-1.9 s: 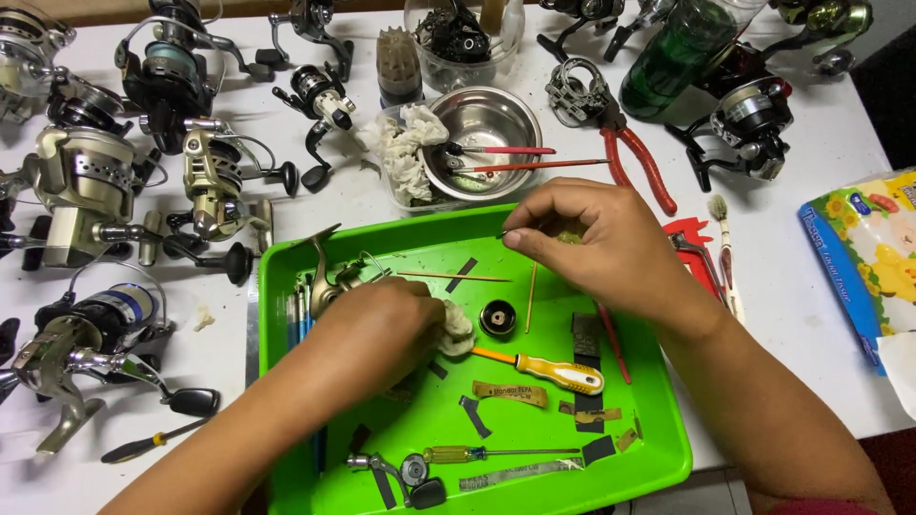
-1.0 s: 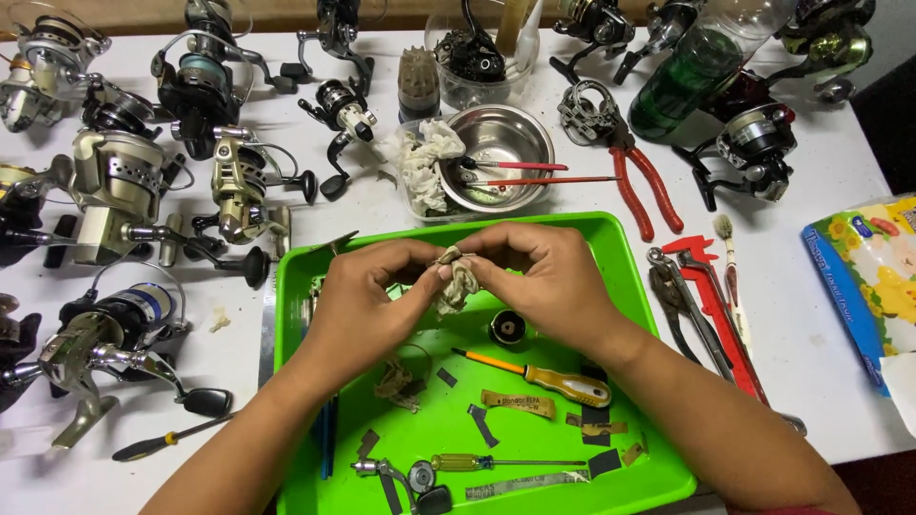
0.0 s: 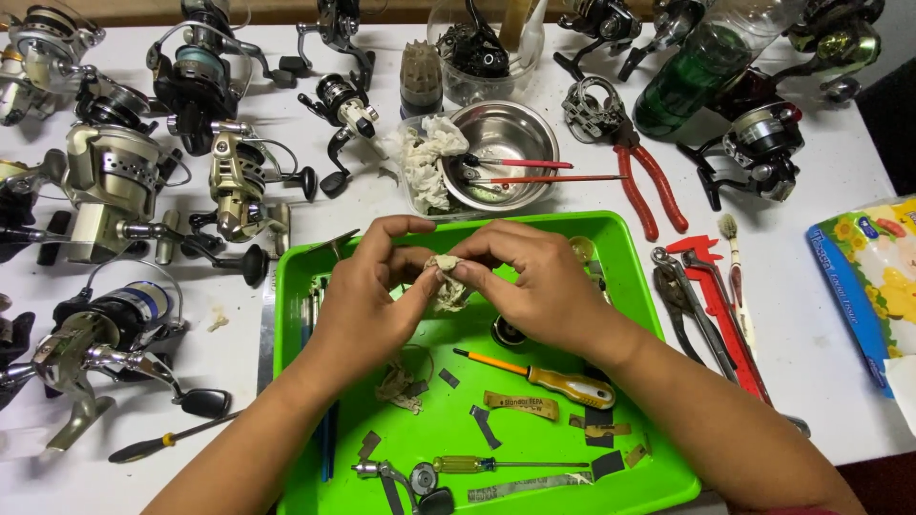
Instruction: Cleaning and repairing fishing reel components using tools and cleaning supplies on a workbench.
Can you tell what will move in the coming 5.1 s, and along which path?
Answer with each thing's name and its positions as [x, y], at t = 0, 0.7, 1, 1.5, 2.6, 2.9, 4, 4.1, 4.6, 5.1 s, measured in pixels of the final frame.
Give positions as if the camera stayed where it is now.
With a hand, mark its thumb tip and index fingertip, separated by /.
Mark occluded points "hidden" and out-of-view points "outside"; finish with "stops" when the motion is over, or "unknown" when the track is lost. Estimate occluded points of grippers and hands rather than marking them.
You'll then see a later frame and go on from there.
small dark washer: hidden hidden hidden hidden [439, 264] [440, 268] hidden hidden [508, 319] [508, 322]
left hand: [433, 277]/[431, 225] [423, 256]/[435, 229] [439, 271]/[448, 237] [443, 280]/[453, 243] [425, 269]/[434, 265] [427, 271]/[436, 270] [452, 329]/[451, 327] [452, 328]/[449, 325] stops
right hand: [457, 267]/[447, 258] [458, 261]/[448, 260] [464, 248]/[456, 259] [456, 257]/[448, 265] [456, 259]/[462, 243] [450, 265]/[433, 254] [520, 326]/[513, 321] [519, 322]/[513, 322] [540, 315]/[524, 314] [535, 332]/[517, 331]

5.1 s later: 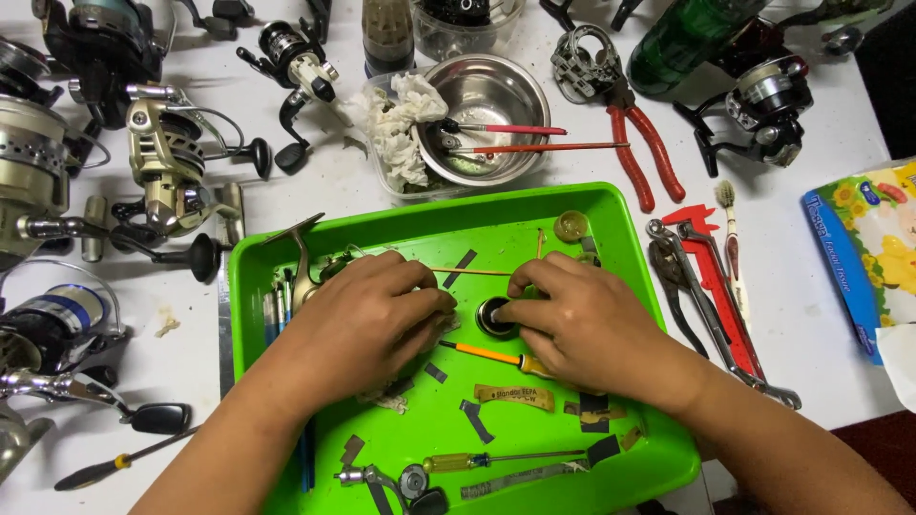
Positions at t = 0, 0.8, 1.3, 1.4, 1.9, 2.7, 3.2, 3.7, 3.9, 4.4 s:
long red-orange paintbrush: [541, 146] [541, 146] [541, 146] [541, 141] [540, 119] [542, 124] [541, 135] [537, 136] [532, 130] [538, 99]
short pink paintbrush: [505, 129] [505, 129] [505, 129] [505, 129] [505, 129] [505, 129] [505, 129] [505, 129] [505, 129] [519, 91]
crumpled white tissue: [408, 104] [408, 104] [408, 104] [408, 104] [411, 104] [414, 103] hidden hidden hidden [447, 117]
left hand: [438, 319]/[437, 314] [439, 299]/[468, 247] [444, 172]/[440, 147] [438, 150]/[447, 145] [405, 143]/[396, 134] [426, 152]/[418, 136] [410, 122]/[386, 133] [402, 130]/[386, 138] [397, 126]/[384, 136] [453, 78]/[443, 83]
right hand: [528, 322]/[508, 321] [510, 131]/[491, 128] [497, 150]/[500, 138] [495, 141]/[500, 136] [483, 130]/[489, 126] [474, 136]/[484, 132] [475, 141]/[484, 138] [474, 140]/[483, 138] [487, 134]/[497, 134] [524, 107]/[510, 100]

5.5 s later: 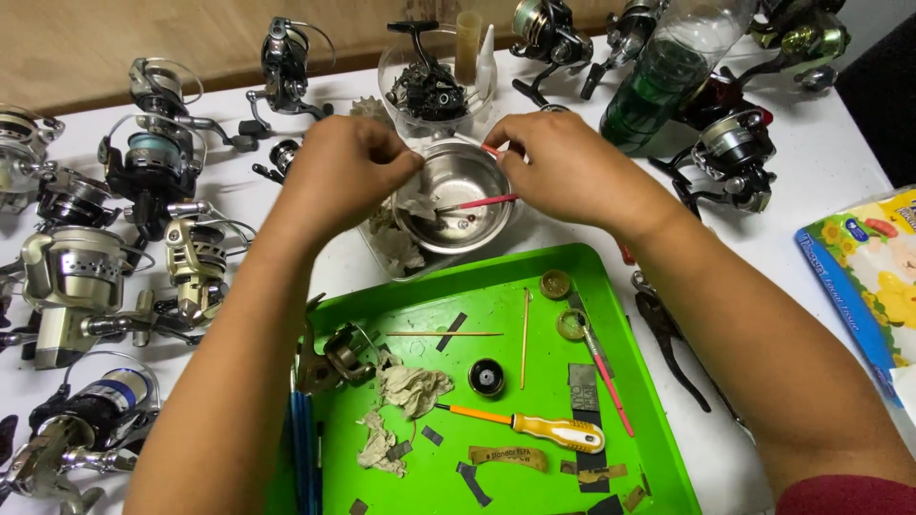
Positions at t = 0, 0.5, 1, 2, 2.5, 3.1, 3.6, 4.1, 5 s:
long red-orange paintbrush: [498, 156] [490, 164] [525, 190] [479, 168] [460, 193] [528, 158] [519, 175] [517, 145] [510, 174]
crumpled white tissue: [411, 200] [374, 207] [393, 188] [389, 247] stops
small metal bearing: hidden hidden hidden [421, 152] [416, 169] [427, 179] [423, 184] [424, 177] [423, 189]
left hand: [411, 166]/[409, 173] [370, 195]/[364, 201] [397, 214]/[388, 217] [409, 156]/[412, 161] [409, 181]/[418, 163] [424, 191]/[430, 173] [422, 193]/[428, 170] [420, 190]/[425, 164] [418, 198]/[424, 172]
right hand: [504, 153]/[487, 148] [491, 163]/[477, 156] [502, 167]/[474, 168] [448, 192]/[436, 199] [447, 222]/[441, 218] [466, 170]/[460, 165] [455, 181]/[449, 173] [467, 165]/[455, 158] [451, 181]/[443, 174]

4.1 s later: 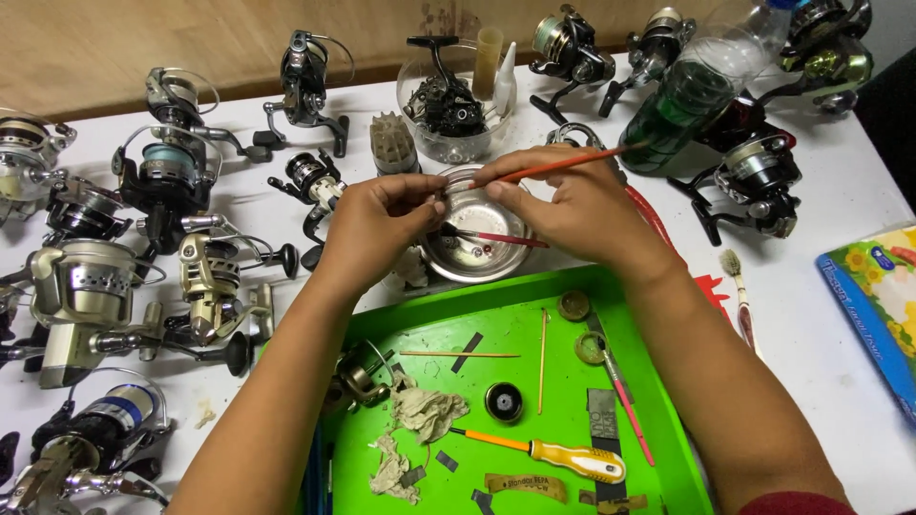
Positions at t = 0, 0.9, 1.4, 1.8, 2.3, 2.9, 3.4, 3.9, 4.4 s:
long red-orange paintbrush: [544, 169] [536, 198] [542, 191] [539, 191] [541, 190] [540, 193] [509, 264] [454, 307] [557, 142]
small metal bearing: [442, 196] [441, 207] [445, 210] [446, 211] [443, 212] [444, 212] [439, 205] [431, 201] [421, 194]
left hand: [439, 209]/[443, 182] [436, 217]/[442, 190] [438, 223]/[444, 198] [438, 225]/[444, 201] [437, 226]/[445, 202] [438, 227]/[445, 202] [440, 216]/[441, 196] [426, 210]/[432, 192] [423, 207]/[421, 184]
right hand: [492, 188]/[479, 180] [475, 204]/[467, 196] [479, 202]/[472, 194] [479, 208]/[477, 201] [481, 201]/[477, 199] [478, 204]/[476, 204] [474, 208]/[473, 215] [450, 236]/[453, 239] [496, 169]/[491, 179]

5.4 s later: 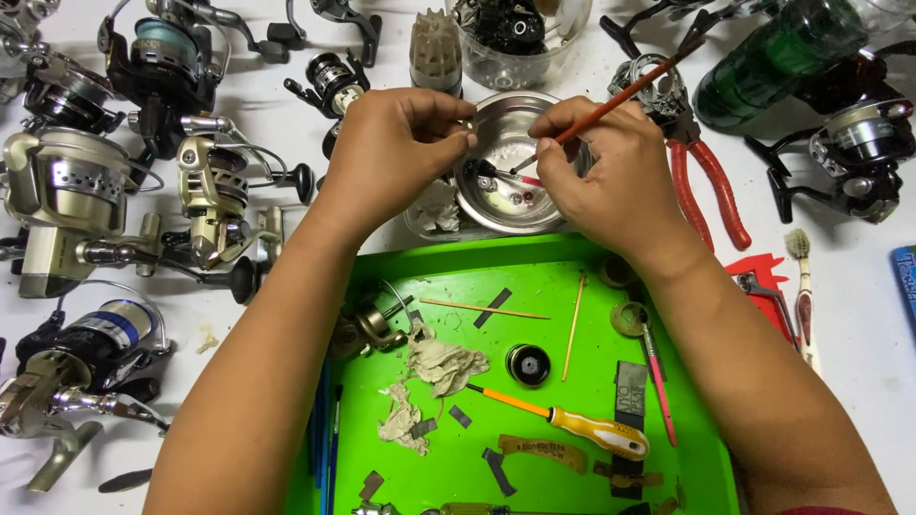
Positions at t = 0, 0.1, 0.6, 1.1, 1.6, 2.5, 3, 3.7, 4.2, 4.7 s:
long red-orange paintbrush: [604, 109] [604, 109] [600, 113] [598, 115] [595, 115] [562, 147] [647, 107] [657, 99] [653, 104] [652, 106]
small metal bearing: [468, 126] [470, 126] [471, 128] [471, 131] [473, 133] [474, 137] [493, 148] stops
left hand: [472, 142]/[474, 118] [471, 142]/[475, 117] [474, 146]/[475, 124] [472, 147]/[476, 124] [474, 149]/[476, 125] [473, 153]/[478, 131] [493, 162]/[497, 139] stops
right hand: [549, 143]/[536, 140] [544, 145]/[535, 140] [541, 149]/[534, 142] [543, 152]/[532, 145] [539, 151]/[533, 146] [520, 177]/[515, 177] [548, 126]/[543, 131] [565, 117]/[552, 124] stops

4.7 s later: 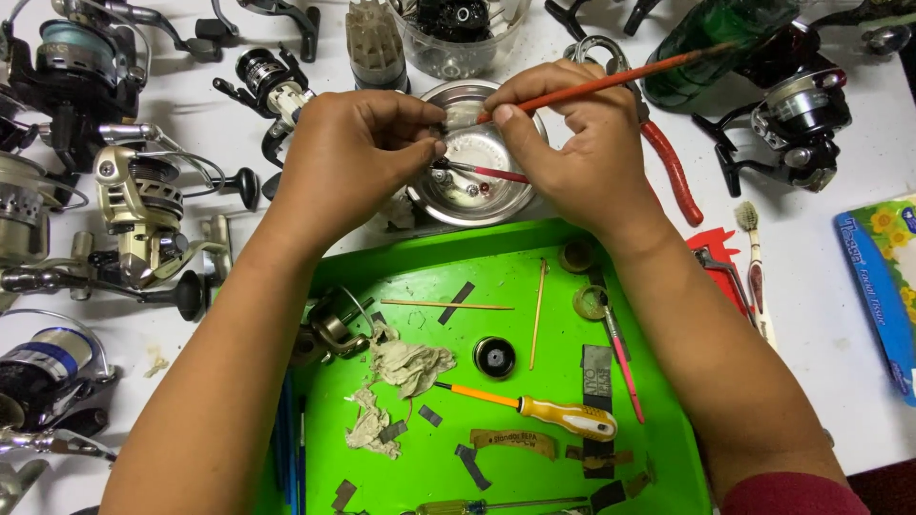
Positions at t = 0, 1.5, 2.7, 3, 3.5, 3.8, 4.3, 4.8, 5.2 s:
long red-orange paintbrush: [590, 87] [456, 58] [449, 78] [449, 74] [451, 77] [448, 75] [454, 73] [488, 70] [503, 72]
small metal bearing: [439, 132] [430, 114] [431, 118] [432, 116] [435, 116] [433, 114] [436, 117] [447, 126] [439, 133]
left hand: [440, 149]/[445, 124] [431, 123]/[434, 120] [433, 124]/[434, 124] [435, 123]/[436, 124] [438, 121]/[439, 122] [435, 120]/[439, 119] [438, 124]/[441, 127] [451, 132]/[450, 128] [442, 146]/[446, 122]
right hand: [500, 106]/[491, 112] [574, 278]/[600, 289] [601, 506]/[640, 400] [552, 501]/[569, 387] [686, 448]/[681, 329] [710, 341]/[689, 256] [628, 199]/[625, 158] [472, 81]/[464, 91] [464, 100]/[457, 89]

